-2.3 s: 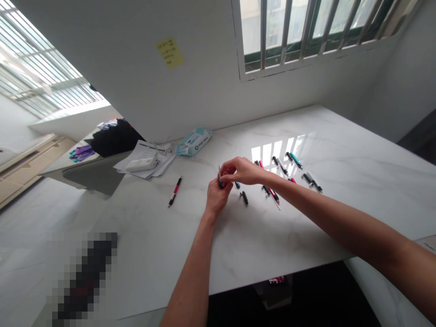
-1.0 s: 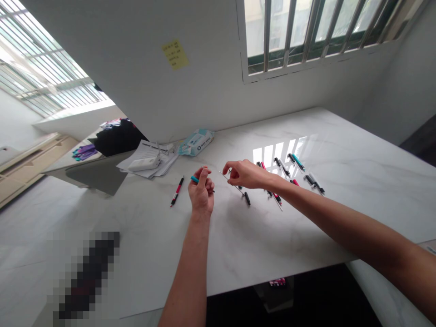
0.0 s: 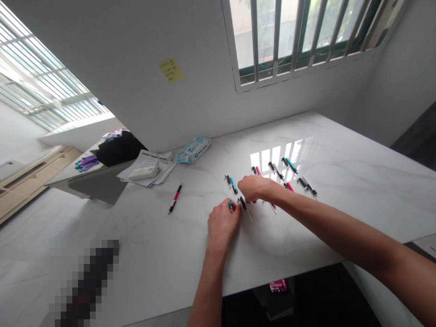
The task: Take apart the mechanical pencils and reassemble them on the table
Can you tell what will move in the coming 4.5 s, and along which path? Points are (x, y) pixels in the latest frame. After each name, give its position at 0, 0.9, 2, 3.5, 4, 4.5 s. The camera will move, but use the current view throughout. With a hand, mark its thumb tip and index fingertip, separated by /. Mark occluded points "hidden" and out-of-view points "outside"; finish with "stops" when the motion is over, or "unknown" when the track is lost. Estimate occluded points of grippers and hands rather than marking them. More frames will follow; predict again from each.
teal pencil barrel: (231, 206) (233, 208) (229, 202) (222, 190) (223, 191) (223, 179)
left hand: (238, 205)/(236, 212) (239, 207)/(238, 214) (235, 203)/(238, 204) (213, 179)/(220, 173) (215, 179)/(220, 176) (216, 181)/(213, 181)
right hand: (256, 200)/(252, 202) (255, 202)/(253, 204) (255, 203)/(251, 202) (230, 191)/(226, 187) (223, 191)/(219, 187) (227, 178)/(222, 179)

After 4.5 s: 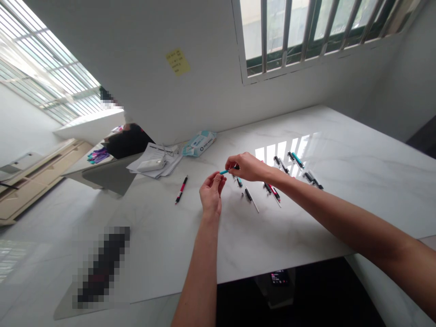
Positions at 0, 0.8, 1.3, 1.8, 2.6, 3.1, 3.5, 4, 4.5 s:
teal pencil barrel: (228, 171) (237, 156) (249, 166) (250, 176) (255, 195) stops
red pencil barrel: (183, 186) (183, 186) (183, 186) (183, 186) (183, 186) (183, 186) (183, 186) (189, 176) (265, 161)
left hand: (220, 173)/(218, 172) (203, 175)/(202, 178) (221, 181)/(217, 172) (221, 171)/(223, 172) (244, 203)/(248, 205) (249, 204)/(251, 202) (197, 178)/(192, 174) (188, 178)/(192, 176) (267, 163)/(268, 163)
right hand: (231, 170)/(227, 171) (240, 156)/(237, 156) (253, 171)/(245, 168) (256, 178)/(242, 174) (257, 193)/(254, 192) (261, 190)/(259, 191) (252, 186)/(254, 182) (267, 157)/(269, 160) (265, 150)/(278, 166)

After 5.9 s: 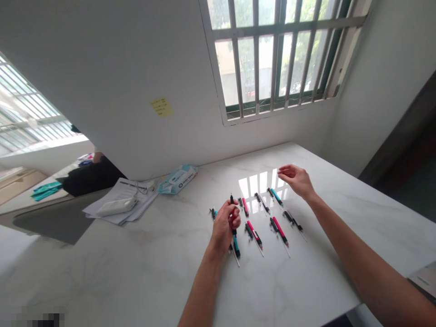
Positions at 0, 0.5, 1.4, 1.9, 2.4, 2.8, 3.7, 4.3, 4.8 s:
red pencil barrel: (233, 214) (240, 211) (255, 212) (256, 216) (264, 221) (265, 224) (262, 225) (272, 229) (267, 231)
black pencil grip: (232, 199) (239, 197) (261, 203) (261, 207) (263, 207) (264, 209) (262, 209) (277, 203) (285, 183)
left hand: (235, 202)/(237, 204) (243, 202)/(244, 199) (259, 212)/(261, 220) (261, 211)/(261, 220) (262, 207)/(266, 223) (258, 206)/(266, 224) (254, 205)/(262, 224) (266, 209)/(273, 229) (262, 206)/(268, 227)
right hand: (277, 175)/(278, 171) (288, 184)/(283, 181) (255, 207)/(261, 210) (260, 211)/(255, 199) (263, 211)/(256, 199) (264, 214)/(257, 200) (264, 214)/(255, 200) (274, 206)/(272, 195) (283, 183)/(279, 177)

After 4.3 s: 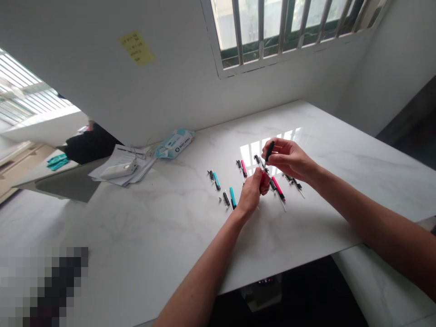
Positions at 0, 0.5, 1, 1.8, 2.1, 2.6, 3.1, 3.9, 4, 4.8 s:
red pencil barrel: (262, 180) (258, 181) (243, 178) (244, 176) (244, 176) (244, 176) (245, 177) (229, 170) stops
black pencil grip: (270, 151) (284, 130) (293, 126) (293, 147) (294, 148) stops
thin white lead tube: hidden hidden hidden (240, 159) (241, 159) (239, 158) (240, 161) (243, 174) (245, 174) (306, 157)
left hand: (259, 165)/(266, 186) (256, 161)/(261, 183) (239, 159)/(246, 181) (243, 161)/(246, 180) (243, 160)/(248, 180) (241, 160)/(249, 178) (243, 161)/(249, 178) (245, 164)/(246, 164) (242, 162)/(242, 163) (246, 164)/(243, 166)
right hand: (268, 160)/(268, 150) (281, 136)/(277, 131) (292, 132)/(293, 128) (295, 149)/(297, 149) (295, 150)/(297, 150) (279, 145)/(278, 144) (242, 167)/(241, 165) (245, 174)/(244, 171) (245, 175)/(245, 172) (303, 149)/(303, 149)

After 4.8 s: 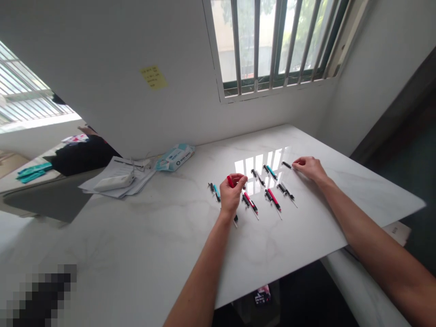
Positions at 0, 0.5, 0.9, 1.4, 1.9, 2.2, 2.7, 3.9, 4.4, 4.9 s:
red pencil barrel: (232, 182) (234, 181) (238, 183) (241, 182) (239, 181) (240, 182) (237, 179) (246, 183) (254, 176) (263, 171)
left hand: (248, 176)/(244, 177) (250, 177)/(247, 178) (253, 179)/(251, 180) (259, 183)/(250, 181) (258, 182)/(249, 180) (258, 183)/(249, 180) (239, 174)/(243, 174) (249, 175)/(246, 171) (250, 175)/(248, 175) (258, 180)/(254, 179)
right hand: (294, 164)/(294, 164) (297, 165)/(294, 164) (296, 165)/(293, 164) (254, 193)/(244, 187) (254, 190)/(251, 186) (258, 191)/(252, 186) (285, 163)/(279, 156) (252, 189)/(257, 187) (261, 175)/(263, 172) (271, 164)/(273, 161)

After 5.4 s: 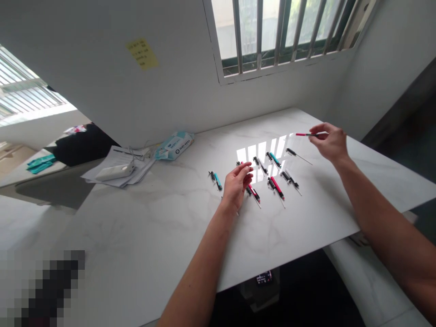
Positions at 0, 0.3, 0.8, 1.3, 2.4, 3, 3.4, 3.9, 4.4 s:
red pencil barrel: (306, 134) (311, 148) (307, 149) (302, 156) (290, 154) hidden hidden hidden hidden
left hand: (252, 167)/(251, 164) (253, 165)/(249, 164) (253, 165)/(249, 164) (254, 169)/(252, 167) (273, 176)/(268, 178) (261, 166)/(259, 172) (236, 159)/(235, 163) (192, 172)/(192, 176) (205, 179)/(206, 175)
right hand: (306, 137)/(309, 132) (313, 152)/(311, 148) (307, 148)/(307, 147) (301, 155)/(301, 154) (273, 177)/(270, 170) (285, 152)/(285, 149) (292, 156)/(290, 153) stops

